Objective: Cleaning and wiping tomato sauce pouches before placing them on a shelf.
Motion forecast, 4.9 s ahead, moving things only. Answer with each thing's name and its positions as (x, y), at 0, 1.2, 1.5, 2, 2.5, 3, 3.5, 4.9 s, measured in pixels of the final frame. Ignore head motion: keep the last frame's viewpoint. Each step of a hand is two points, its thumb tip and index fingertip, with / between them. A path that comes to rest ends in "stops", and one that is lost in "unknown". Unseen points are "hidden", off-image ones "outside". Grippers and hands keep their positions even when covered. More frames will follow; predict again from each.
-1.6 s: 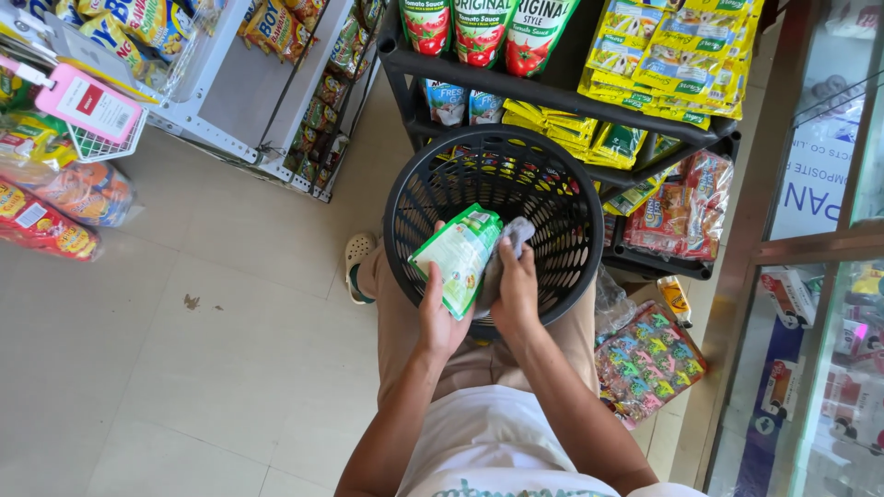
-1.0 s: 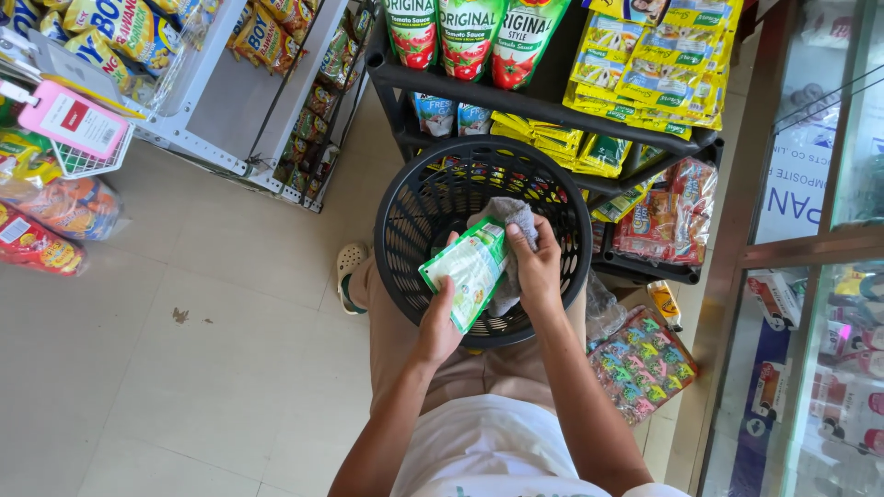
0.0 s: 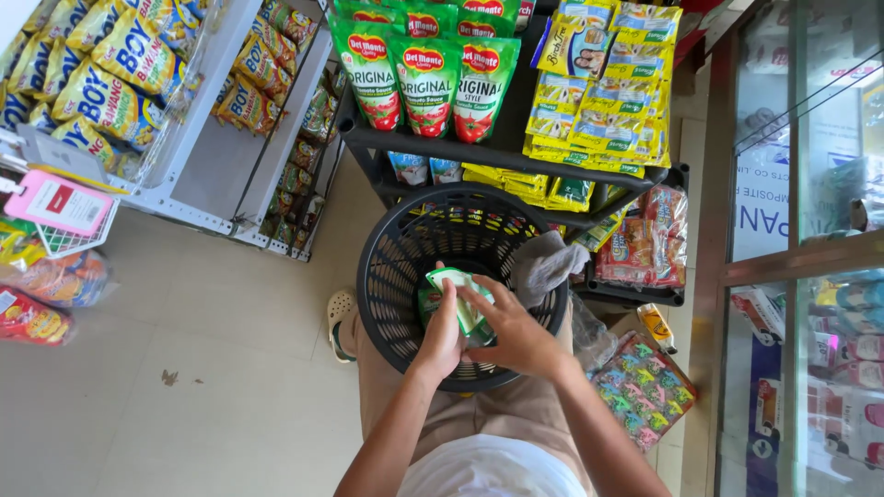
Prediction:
green tomato sauce pouch: (463, 300) (569, 55) (550, 61) (546, 68) (530, 78) stops
grey cleaning cloth: (547, 265) (547, 265) (547, 265) (547, 265) (547, 265) (547, 265) (547, 265) (501, 328)
black plastic basket: (463, 287) (463, 287) (463, 287) (463, 287) (463, 287) (475, 305) (486, 343) (475, 389)
left hand: (441, 276)/(452, 262) (558, 115)/(545, 98) (551, 139)/(553, 116) (546, 133)/(547, 122) (514, 196)/(525, 170) (472, 300)/(469, 291) (457, 325)/(440, 308) (508, 351)/(494, 323)
right hand: (465, 357)/(461, 284) (576, 62)/(580, 46) (560, 62)/(564, 41) (554, 72)/(555, 50) (617, 185)/(608, 179) (560, 312)/(558, 299) (588, 360)/(590, 335) (509, 318)/(505, 302)

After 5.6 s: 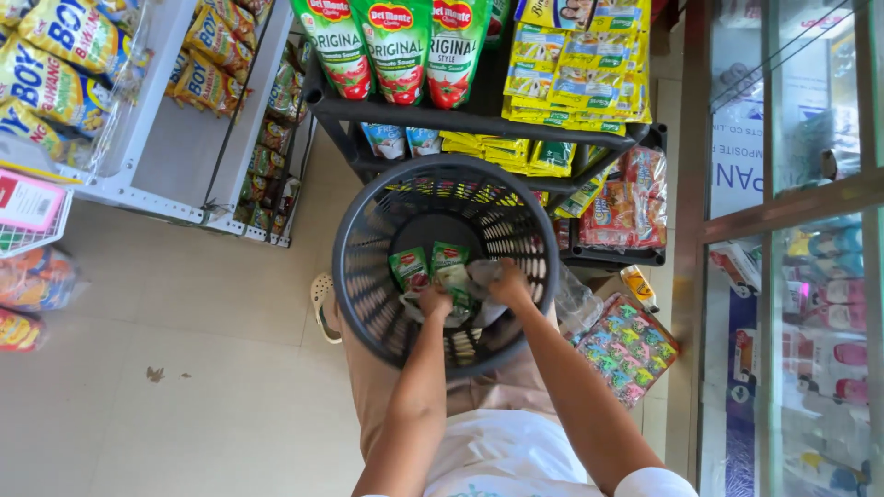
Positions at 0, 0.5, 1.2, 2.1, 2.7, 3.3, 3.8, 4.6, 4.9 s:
green tomato paste pouch: (457, 295) (455, 249) (465, 295) (466, 276) (448, 248) (448, 271) (418, 233) (424, 248) (431, 256)
grey cleaning cloth: (485, 276) (484, 256) (481, 244) (484, 227) (488, 222) (463, 216) (441, 261) (463, 233) (469, 228)
left hand: (446, 289)/(447, 292) (447, 263)/(442, 254) (433, 245)/(450, 247) (449, 237)/(460, 237) (424, 249)/(455, 250) (428, 238)/(435, 241) (394, 229)/(415, 223) (392, 244)/(415, 227) (397, 247)/(417, 230)
right hand: (491, 281)/(496, 259) (495, 246)/(484, 233) (452, 222)/(452, 205) (462, 221)/(471, 211) (433, 249)/(444, 246) (454, 225)/(465, 223) (430, 260)/(443, 255) (454, 229)/(449, 221) (453, 225)/(453, 233)

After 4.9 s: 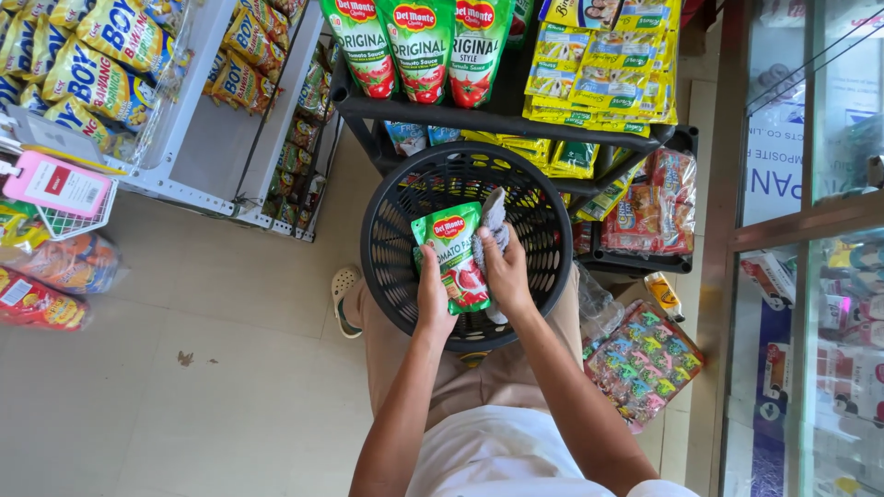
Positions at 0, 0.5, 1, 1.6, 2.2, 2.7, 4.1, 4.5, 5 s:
green tomato paste pouch: (454, 258) (450, 227) (453, 263) (476, 277) (464, 274) (446, 254) (464, 285) (474, 251) (462, 267)
grey cleaning cloth: (493, 232) (495, 238) (480, 242) (489, 209) (468, 212) (481, 272) (464, 225) (518, 260) (497, 253)
left hand: (421, 249)/(441, 232) (420, 236)/(441, 217) (454, 244)/(476, 236) (450, 255)/(479, 233) (465, 237)/(463, 238) (401, 239)/(439, 222) (417, 261)/(452, 235) (440, 262)/(462, 237) (435, 266)/(450, 230)
right hand: (477, 229)/(477, 237) (442, 274)/(455, 255) (473, 247)/(483, 236) (482, 215)/(491, 219) (474, 220)/(473, 217) (473, 284)/(487, 262) (461, 250)/(475, 237) (453, 268)/(471, 267) (496, 243)/(500, 226)

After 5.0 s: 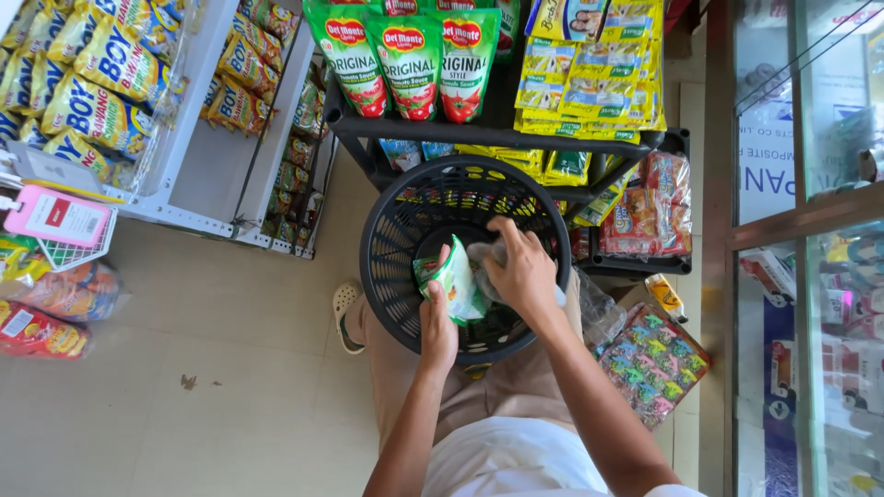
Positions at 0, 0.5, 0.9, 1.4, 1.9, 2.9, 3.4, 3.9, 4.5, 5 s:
green tomato paste pouch: (456, 282) (481, 280) (489, 287) (498, 253) (509, 244) (497, 221) (550, 109) (535, 43) (514, 41) (516, 37)
grey cleaning cloth: (490, 265) (509, 318) (525, 308) (559, 247) (554, 244) (560, 257) stops
left hand: (429, 282)/(443, 245) (492, 298)/(497, 272) (466, 267)/(469, 261) (471, 253)/(470, 259) (473, 250)/(470, 249) (441, 220)/(451, 220) (514, 156)/(521, 166) (503, 115)/(505, 101) (510, 100)/(510, 96) (518, 75)/(511, 76)
right hand: (489, 255)/(492, 238) (496, 268)/(481, 279) (507, 270)/(500, 287) (566, 200)/(572, 205) (574, 196)/(573, 190) (538, 178)/(539, 188) (578, 44)/(582, 63) outside (515, 1)/(521, 4) (517, 12)/(523, 17)

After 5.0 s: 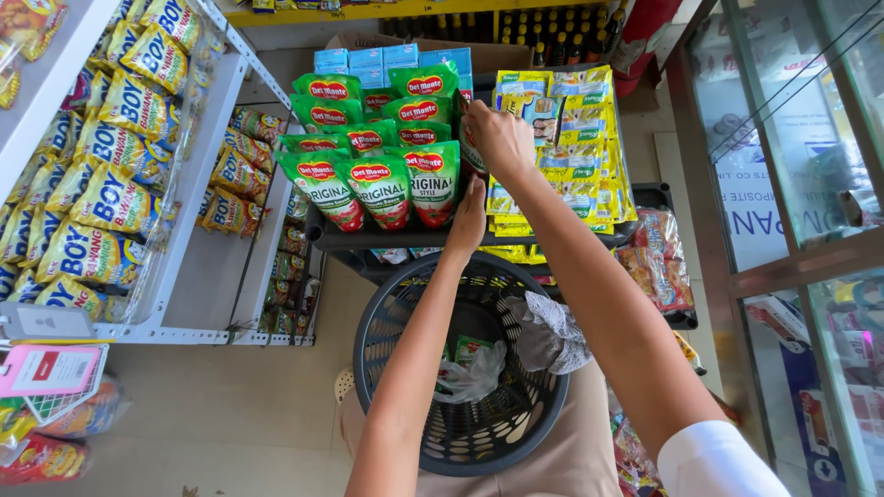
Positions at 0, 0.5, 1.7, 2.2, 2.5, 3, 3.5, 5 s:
green tomato paste pouch: (471, 142) (472, 134) (450, 170) stops
green tomato paste pouch: hidden hidden (462, 356) (462, 356) (462, 356) (466, 366) (468, 371) (448, 442)
grey cleaning cloth: (550, 334) (550, 334) (524, 333) (492, 372) (503, 353) (494, 375) (505, 370) (477, 418)
black plastic basket: (461, 363) (461, 363) (454, 358) (456, 384) (483, 405) (483, 407) (484, 421) (438, 397)
left hand: (478, 174)/(473, 169) (491, 163)/(473, 151) (475, 454)/(481, 447) (481, 493)/(481, 489) outside outside outside (446, 401)/(466, 391)
right hand: (469, 118)/(477, 121) (495, 135)/(489, 116) (546, 330)/(535, 298) (460, 343)/(477, 344) (471, 354)/(466, 340) (477, 364)/(479, 349) (476, 366)/(477, 344) (430, 385)/(420, 385)

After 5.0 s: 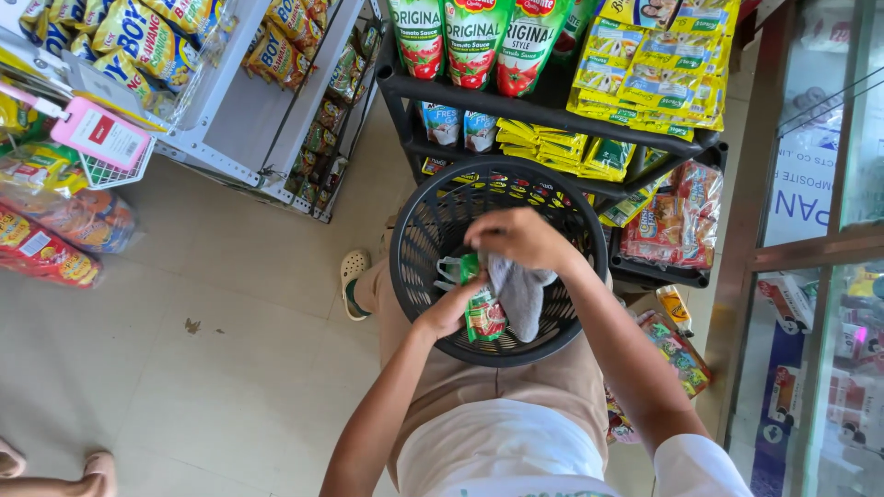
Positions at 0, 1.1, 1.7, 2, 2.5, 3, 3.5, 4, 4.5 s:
green tomato paste pouch: (482, 306) (458, 281) (454, 243) (456, 244) (458, 247) (459, 283) (472, 289) (474, 294) (465, 288)
grey cleaning cloth: (519, 287) (483, 225) (477, 238) (482, 237) (484, 249) (477, 242) (488, 233) (491, 230) (484, 232)
left hand: (483, 276)/(501, 276) (439, 259)/(473, 249) (440, 256)/(462, 241) (437, 252)/(472, 241) (429, 253)/(455, 229) (435, 257)/(457, 230) (440, 253)/(473, 237) (447, 254)/(479, 237) (441, 262)/(463, 230)
right hand: (483, 245)/(473, 243) (466, 252)/(477, 245) (450, 265)/(465, 268) (452, 258)/(469, 259) (450, 269)/(466, 269) (462, 254)/(476, 255) (473, 245)/(486, 249) (476, 245)/(488, 248) (478, 239)/(483, 240)

